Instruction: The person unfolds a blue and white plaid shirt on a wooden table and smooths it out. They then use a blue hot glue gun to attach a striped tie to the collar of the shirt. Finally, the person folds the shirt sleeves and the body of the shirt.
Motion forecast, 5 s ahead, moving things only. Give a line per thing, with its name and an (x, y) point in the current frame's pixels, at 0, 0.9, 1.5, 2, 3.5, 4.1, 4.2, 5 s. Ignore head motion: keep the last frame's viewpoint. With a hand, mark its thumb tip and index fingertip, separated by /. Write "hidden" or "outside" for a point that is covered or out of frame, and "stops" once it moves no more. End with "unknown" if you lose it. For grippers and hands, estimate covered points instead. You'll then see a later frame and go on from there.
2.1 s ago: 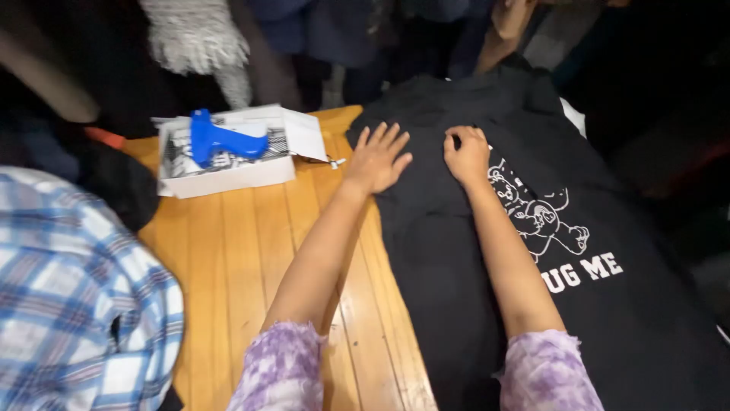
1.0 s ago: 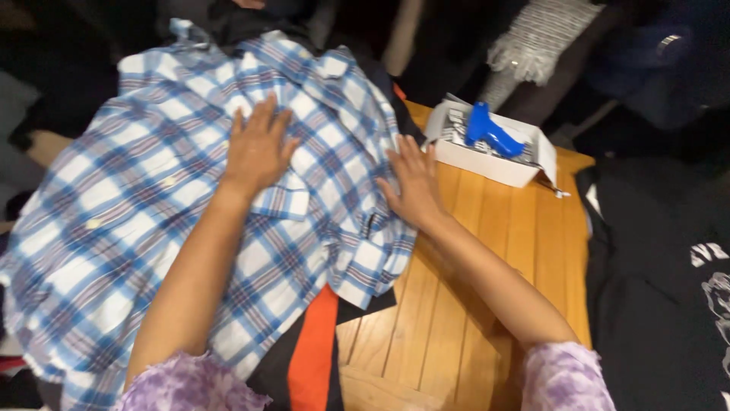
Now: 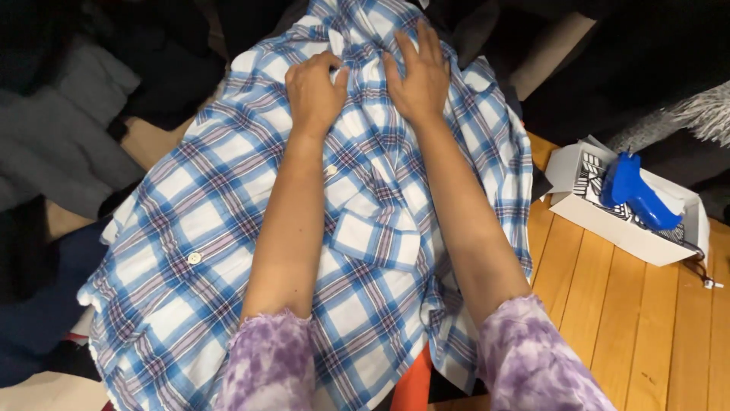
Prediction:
blue and white plaid shirt: (314, 217) (324, 213) (326, 220) (331, 211) (341, 265) (485, 336) (503, 337) (538, 347)
left hand: (345, 70)/(341, 64) (314, 67)/(318, 50) (322, 112)/(292, 118) (331, 64)/(313, 82) (344, 107)/(344, 127) (450, 213)/(450, 210) (455, 211)/(450, 203) (556, 338)/(579, 297)
right hand: (387, 55)/(395, 32) (374, 124)/(372, 124) (425, 125)/(428, 114) (449, 140)/(486, 75) (524, 186)/(533, 158) outside outside (655, 365)/(651, 356)

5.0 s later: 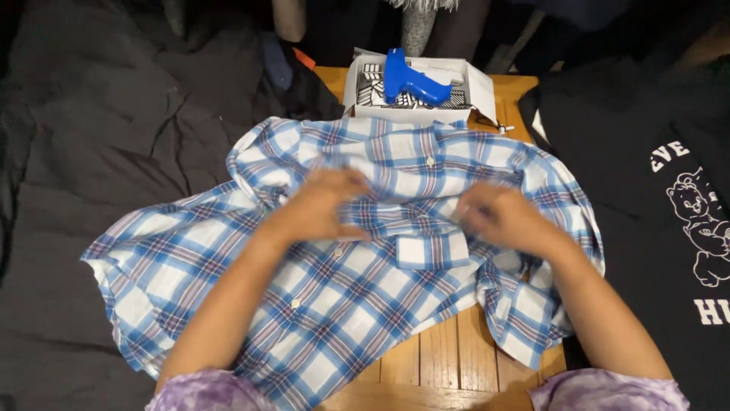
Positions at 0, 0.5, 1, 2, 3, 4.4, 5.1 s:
blue and white plaid shirt: (348, 251) (342, 249) (413, 236) (410, 270) (410, 270) (407, 268) (406, 296)
left hand: (367, 236)/(374, 193) (270, 152)/(269, 143) (221, 138)/(228, 135) (365, 212)/(364, 198) (357, 216)/(358, 188) (346, 139)/(347, 133) (381, 246)/(376, 206)
right hand: (461, 220)/(457, 214) (426, 284)/(418, 277) (536, 212)/(525, 207) (466, 217)/(456, 200) (467, 212)/(470, 181) (443, 182)/(462, 151) (452, 219)/(473, 202)

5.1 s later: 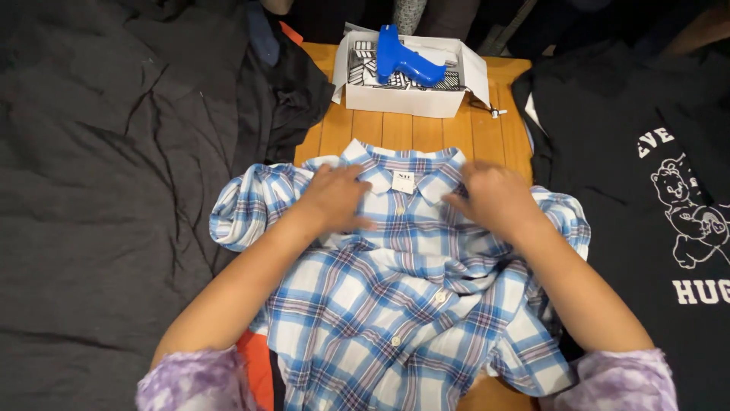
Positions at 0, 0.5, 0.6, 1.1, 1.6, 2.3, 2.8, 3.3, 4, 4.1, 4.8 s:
blue and white plaid shirt: (401, 280) (403, 268) (402, 265) (404, 261) (405, 262) (403, 263) (403, 262) (403, 260) (404, 258) (404, 259) (401, 264)
left hand: (375, 229)/(370, 189) (400, 167)/(398, 161) (399, 163)/(397, 157) (386, 163)/(382, 157) (386, 170)/(388, 156) (393, 155)/(394, 152) (400, 157)/(406, 149) (404, 159)/(405, 152) (398, 150)/(408, 147) (398, 148)/(407, 143) (398, 151)/(400, 145)
right hand: (447, 203)/(468, 185) (412, 161)/(411, 167) (413, 161)/(412, 165) (419, 177)/(408, 174) (409, 183)/(409, 173) (416, 160)/(413, 157) (412, 168)/(410, 147) (415, 157)/(415, 150) (413, 154)/(410, 150) (414, 154)/(410, 152) (406, 162)/(407, 153)

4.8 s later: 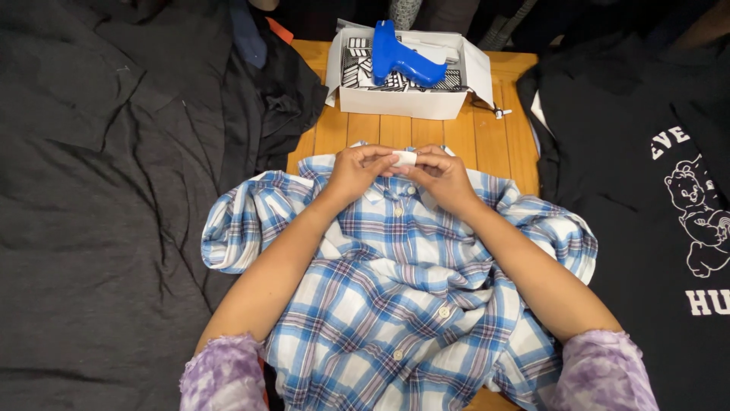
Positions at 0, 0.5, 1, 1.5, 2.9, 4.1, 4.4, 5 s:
left hand: (394, 159)/(397, 152) (399, 163)/(403, 151) (396, 160)/(400, 152) (397, 159)/(406, 151) (384, 185)/(381, 165) (381, 153)/(393, 146) (387, 148)/(397, 145) (408, 160)/(415, 160)
right hand: (403, 170)/(404, 160) (399, 167)/(409, 161) (410, 162)/(420, 155) (412, 166)/(418, 155) (434, 185)/(431, 178) (432, 162)/(427, 156) (429, 160)/(428, 150) (428, 160)/(428, 146)

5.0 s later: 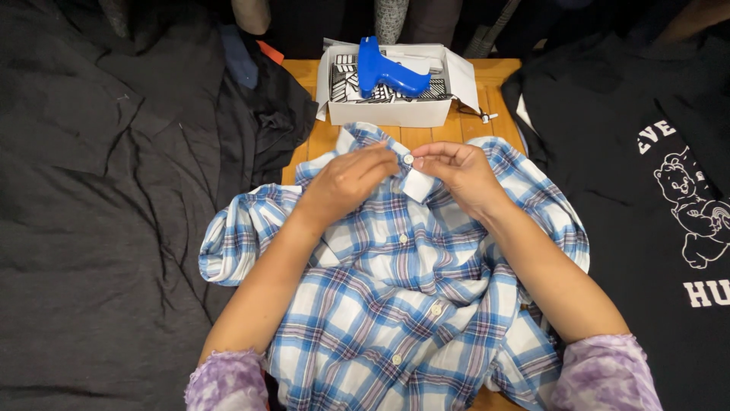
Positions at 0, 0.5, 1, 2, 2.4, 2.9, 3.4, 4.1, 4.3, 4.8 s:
left hand: (393, 167)/(400, 167) (398, 178)/(399, 179) (400, 171)/(399, 172) (399, 171)/(404, 171) (412, 172)/(407, 163) (398, 171)/(394, 156) (328, 196)/(310, 130) (335, 162)/(327, 145) (341, 219)/(346, 164) (330, 156)/(320, 157)
right hand: (414, 166)/(414, 152) (410, 172)/(410, 159) (395, 184)/(403, 160) (414, 176)/(407, 174) (415, 163)/(413, 155) (409, 171)/(411, 141) (472, 176)/(505, 154) (452, 175)/(459, 145) (425, 226)/(425, 172) (391, 90)/(390, 53)

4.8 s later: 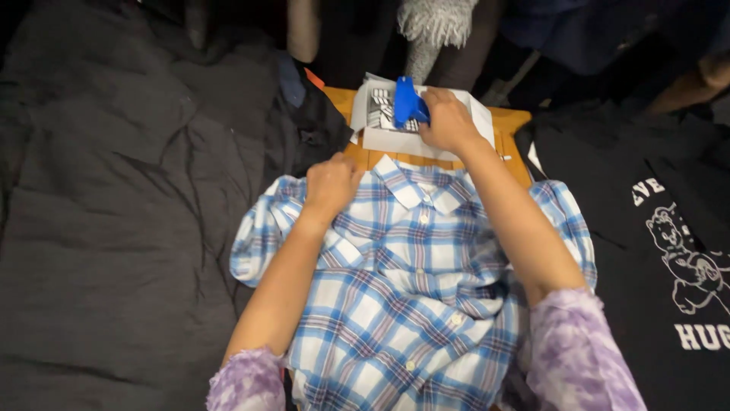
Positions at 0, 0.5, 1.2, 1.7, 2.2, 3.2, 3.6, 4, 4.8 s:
blue and white plaid shirt: (411, 291) (411, 291) (411, 291) (411, 291) (411, 291) (411, 291) (414, 299) (430, 294) (423, 285)
blue tagging gun: (411, 105) (462, 86) (496, 171) (495, 169) (494, 175) (477, 185) (474, 188) (481, 193) (480, 196)
black and white striped paper tag: hidden hidden hidden hidden (424, 145) (445, 185) (444, 189) (444, 193) (441, 198)
left hand: (360, 173)/(351, 173) (353, 162)/(352, 156) (436, 126)/(443, 119) (432, 112)/(430, 118) (424, 162)/(417, 158) (416, 175)/(430, 167) (410, 186)/(406, 178) (414, 180)/(418, 174) (406, 184)/(410, 158)
right hand: (419, 124)/(422, 93) (462, 106)/(464, 85) (478, 161)/(469, 159) (476, 160)/(469, 158) (484, 165)/(462, 170) (460, 177)/(452, 175) (462, 182)/(450, 180) (458, 188)/(446, 188) (458, 202)/(445, 203)

